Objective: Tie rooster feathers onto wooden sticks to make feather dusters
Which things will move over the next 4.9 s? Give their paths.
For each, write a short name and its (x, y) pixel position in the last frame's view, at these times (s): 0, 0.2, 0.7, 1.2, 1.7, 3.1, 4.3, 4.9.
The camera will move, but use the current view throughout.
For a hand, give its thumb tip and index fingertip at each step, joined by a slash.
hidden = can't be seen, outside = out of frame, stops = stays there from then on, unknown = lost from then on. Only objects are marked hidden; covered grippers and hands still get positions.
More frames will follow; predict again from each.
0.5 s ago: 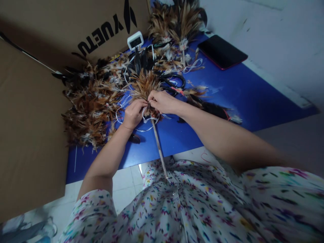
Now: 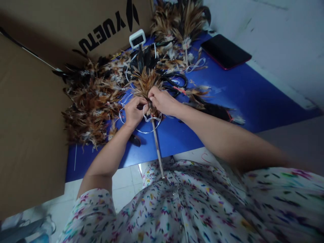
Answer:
feather duster on wooden stick: (148, 93) (148, 93) (148, 93) (148, 93) (148, 93) (148, 93) (145, 86) (145, 85)
white tying string: (149, 117) (149, 117) (149, 116) (148, 117) (149, 116) (147, 110) (147, 101) (146, 100)
left hand: (148, 103)/(147, 105) (149, 104)/(147, 105) (150, 104)/(147, 106) (148, 103)/(147, 105) (148, 103)/(147, 105) (148, 101)/(145, 103) (140, 100)/(136, 104) (137, 96)/(134, 100)
right hand: (152, 98)/(148, 98) (154, 101)/(149, 100) (152, 102)/(147, 103) (152, 100)/(148, 100) (153, 102)/(148, 102) (152, 98)/(153, 98) (158, 96)/(158, 95) (157, 92)/(157, 94)

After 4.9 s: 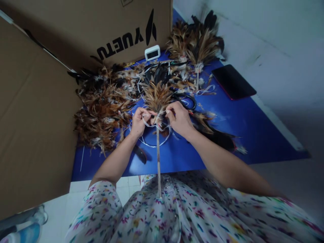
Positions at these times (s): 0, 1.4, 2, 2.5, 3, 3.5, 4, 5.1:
white tying string: (157, 117) (160, 119) (164, 119) (160, 117) (160, 116) (160, 116) (161, 116) (159, 118)
left hand: (150, 114)/(146, 114) (161, 117)/(162, 119) (161, 117)/(159, 118) (162, 116)/(157, 117) (163, 118)/(152, 114) (159, 120)/(157, 115) (159, 119)/(161, 119) (157, 119)/(158, 120)
right hand: (168, 111)/(168, 113) (164, 116)/(159, 114) (164, 111)/(168, 112) (161, 118)/(160, 117) (162, 117)/(161, 118) stops

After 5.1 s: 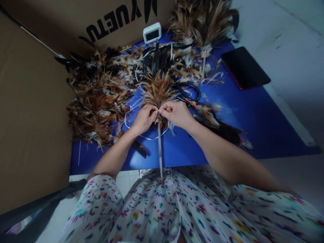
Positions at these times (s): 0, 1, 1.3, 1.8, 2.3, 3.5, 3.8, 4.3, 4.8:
left hand: (156, 112)/(158, 113) (157, 113)/(158, 113) (157, 113)/(158, 113) (156, 113)/(157, 114) (155, 113)/(156, 115) (152, 115)/(153, 117) (152, 115)/(153, 117) (153, 111)/(154, 115) (156, 111)/(152, 113)

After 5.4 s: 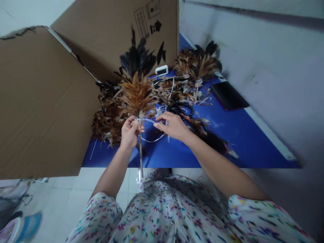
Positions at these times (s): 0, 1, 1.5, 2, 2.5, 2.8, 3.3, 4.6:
feather duster on wooden stick: (138, 100) (105, 85) (110, 87) (115, 84) (111, 84) (110, 85) (116, 87) (125, 90)
large black-handled scissors: (181, 109) (180, 112) (182, 109) (161, 130) (155, 133) (152, 135) (151, 133) (157, 135)
white tying string: (147, 121) (116, 110) (120, 108) (127, 104) (124, 106) (124, 107) (128, 108) (133, 110)
left hand: (140, 121)/(135, 120) (111, 107)/(109, 108) (116, 104)/(114, 106) (123, 102)/(122, 104) (121, 103)/(119, 105) (121, 105)/(120, 106) (125, 107)/(123, 108) (131, 107)/(129, 109)
right hand: (156, 125)/(155, 123) (177, 116)/(177, 102) (184, 112)/(187, 96) (159, 139)/(156, 126) unknown

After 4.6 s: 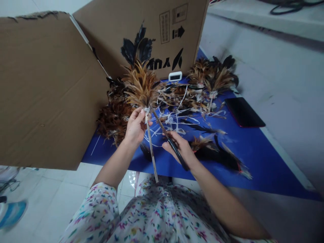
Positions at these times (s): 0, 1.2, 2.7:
feather duster on wooden stick: (143, 90) (130, 89) (138, 95)
large black-handled scissors: (171, 142) (207, 126) (217, 129)
white tying string: (147, 111) (133, 106) (139, 113)
left hand: (146, 109)/(143, 110) (131, 102)/(130, 104) (138, 110)/(136, 111)
right hand: (162, 145)/(163, 136) (209, 129)/(210, 118) (158, 118)/(157, 119)

